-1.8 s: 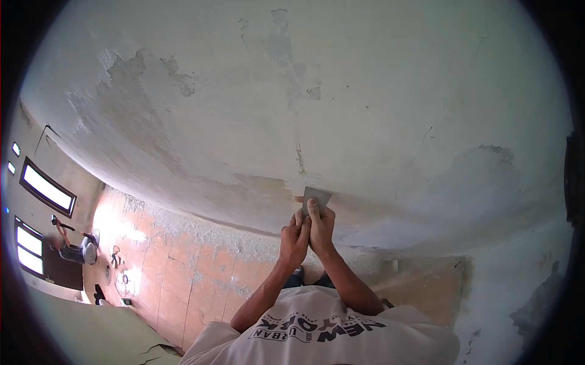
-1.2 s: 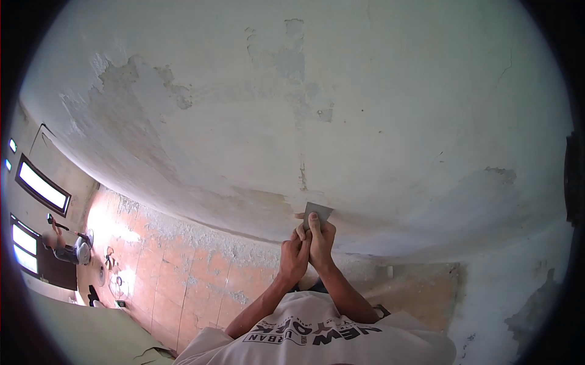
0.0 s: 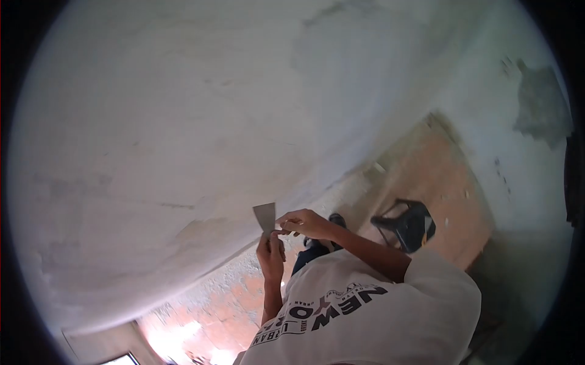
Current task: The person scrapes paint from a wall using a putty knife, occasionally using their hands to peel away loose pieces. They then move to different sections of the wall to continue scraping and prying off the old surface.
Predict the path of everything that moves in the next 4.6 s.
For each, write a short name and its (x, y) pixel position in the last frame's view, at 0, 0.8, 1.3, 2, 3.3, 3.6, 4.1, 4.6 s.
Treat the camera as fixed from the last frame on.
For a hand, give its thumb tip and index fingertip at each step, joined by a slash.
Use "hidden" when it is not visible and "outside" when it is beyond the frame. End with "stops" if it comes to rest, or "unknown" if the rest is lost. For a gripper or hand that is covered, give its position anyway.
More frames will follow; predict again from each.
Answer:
putty knife with yellow handle: (268, 230) (212, 263) (200, 281) (202, 257) (208, 252) (204, 256) (213, 248) (212, 256)
left hand: (274, 233)/(282, 233) (214, 279)/(214, 264) (199, 300)/(197, 275) (197, 273)/(200, 253) (204, 268)/(206, 250) (200, 271)/(204, 256) (208, 267)/(212, 250) (211, 273)/(212, 255)
right hand: (283, 225)/(279, 223) (211, 259)/(209, 258) (207, 264)/(201, 265) (206, 236)/(201, 244) (213, 228)/(206, 241) (205, 234)/(202, 248) (217, 226)/(210, 239) (211, 232)/(207, 245)

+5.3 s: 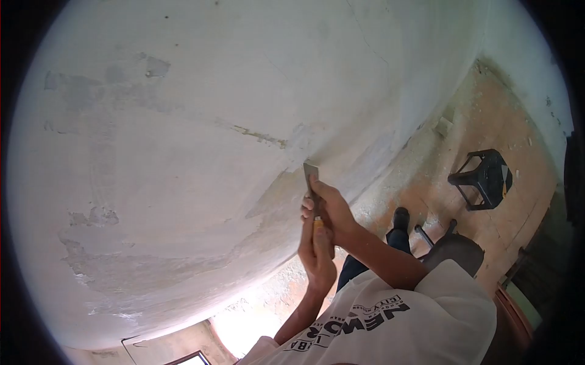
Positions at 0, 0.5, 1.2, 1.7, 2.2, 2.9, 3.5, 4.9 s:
putty knife with yellow handle: (316, 206) (313, 203) (323, 193) (321, 201) (328, 183) (325, 195) (332, 168) (335, 180)
left hand: (315, 227)/(317, 207) (311, 223)/(310, 204) (323, 217)/(323, 196) (325, 217)/(322, 197) (327, 210)/(327, 192) (333, 222)/(328, 202) (332, 201)/(328, 180) (344, 213)/(339, 190)
right hand: (314, 173)/(308, 194) (311, 172)/(305, 192) (322, 159)/(316, 182) (320, 160)/(315, 179) (325, 145)/(320, 172) (323, 158)/(320, 179) (335, 125)/(325, 149) (333, 134)/(329, 163)

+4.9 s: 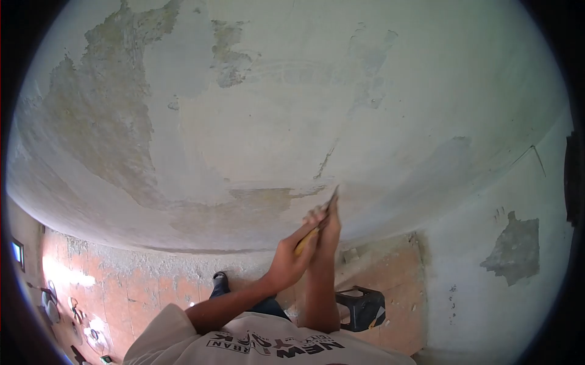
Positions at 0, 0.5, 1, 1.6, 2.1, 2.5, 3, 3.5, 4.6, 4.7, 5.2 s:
putty knife with yellow handle: (320, 220) (306, 242) (295, 252) (280, 258) (282, 244) (279, 247) (285, 241) (279, 244) (287, 243) (277, 243) (287, 243)
left hand: (313, 241)/(313, 228) (304, 258)/(303, 239) (286, 274)/(296, 250) (140, 199)/(146, 196) (107, 183)/(103, 161) (123, 180)/(114, 158) (156, 193)/(125, 161) (159, 194)/(130, 163) (147, 197)/(122, 162) (142, 197)/(119, 158) (144, 192)/(113, 165)
right hand: (341, 196)/(323, 209) (320, 217)/(309, 228) (287, 258)/(289, 246) (274, 257)/(284, 248) (277, 246)/(290, 237) (276, 248)/(287, 238) (279, 247)/(291, 238) (275, 248)/(289, 237) (281, 248)/(294, 238) (273, 247)/(287, 236) (281, 248)/(294, 238)

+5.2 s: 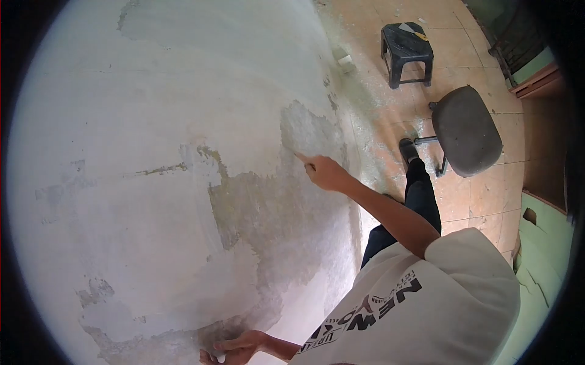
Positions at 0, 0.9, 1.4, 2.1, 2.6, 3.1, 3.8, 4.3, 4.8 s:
putty knife with yellow handle: (304, 161) (297, 140) (299, 134) (298, 117) (301, 117) (305, 111) (307, 111) (306, 110) (314, 108)
left hand: (218, 343)/(201, 363) (204, 349)/(198, 358) (200, 336)/(188, 349) (207, 338)/(193, 344) (209, 336)/(190, 345) (213, 339)/(194, 346) (210, 338)/(193, 345) (214, 341)/(194, 344) (214, 345)/(195, 346)
right hand: (310, 167)/(298, 151) (299, 144)/(289, 129) (302, 139)/(289, 126) (302, 124)/(292, 113) (304, 119)/(295, 111) (307, 116)/(297, 107) (308, 115)/(299, 107) (309, 113)/(298, 105) (315, 111)/(307, 103)

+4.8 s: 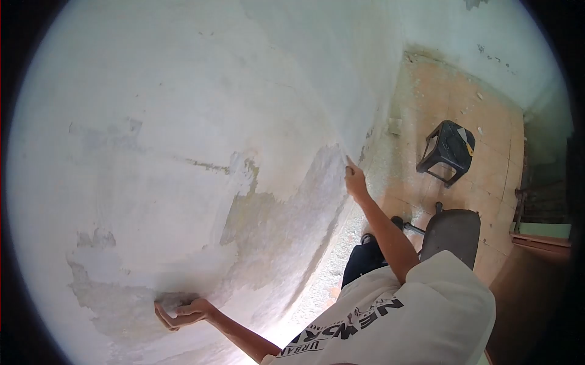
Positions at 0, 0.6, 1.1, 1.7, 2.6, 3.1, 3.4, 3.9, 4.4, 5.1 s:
putty knife with yellow handle: (348, 164) (358, 231) (311, 235) (305, 184) (263, 198) (233, 208) (235, 210) (237, 209) (238, 210) (249, 213)
left hand: (175, 313)/(156, 305) (181, 329)/(164, 323) (285, 269)/(271, 262) (310, 203)/(305, 205) (271, 213)/(263, 197) (244, 233)/(253, 192) (244, 238)/(249, 197) (240, 237)/(242, 195) (244, 236)/(249, 196) (265, 233)/(261, 197)
right hand: (348, 168)/(346, 156) (361, 237)/(358, 233) (322, 235)/(309, 226) (289, 180)/(272, 169) (231, 188)/(263, 179) (235, 228)/(261, 206) (242, 223)/(260, 209) (260, 237)/(270, 222) (245, 226)/(267, 212) (252, 230)/(273, 216)

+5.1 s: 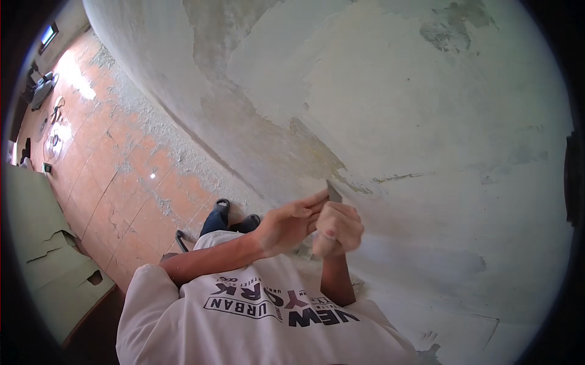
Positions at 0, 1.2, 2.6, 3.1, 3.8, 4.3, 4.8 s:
putty knife with yellow handle: (335, 198) (346, 196) (327, 190) (323, 197) (315, 192) (314, 191) (303, 193)
left hand: (308, 210)/(334, 196) (319, 209)/(345, 190) (302, 215)/(321, 190) (299, 220)/(317, 194) (289, 213)/(304, 192) (286, 206)/(305, 189) (274, 203)/(298, 188)
right hand: (328, 220)/(326, 229) (341, 226)/(338, 236) (313, 213)/(314, 221) (311, 223)/(312, 230) (298, 213)/(302, 221) (292, 211)/(298, 218) (278, 209)/(285, 215)

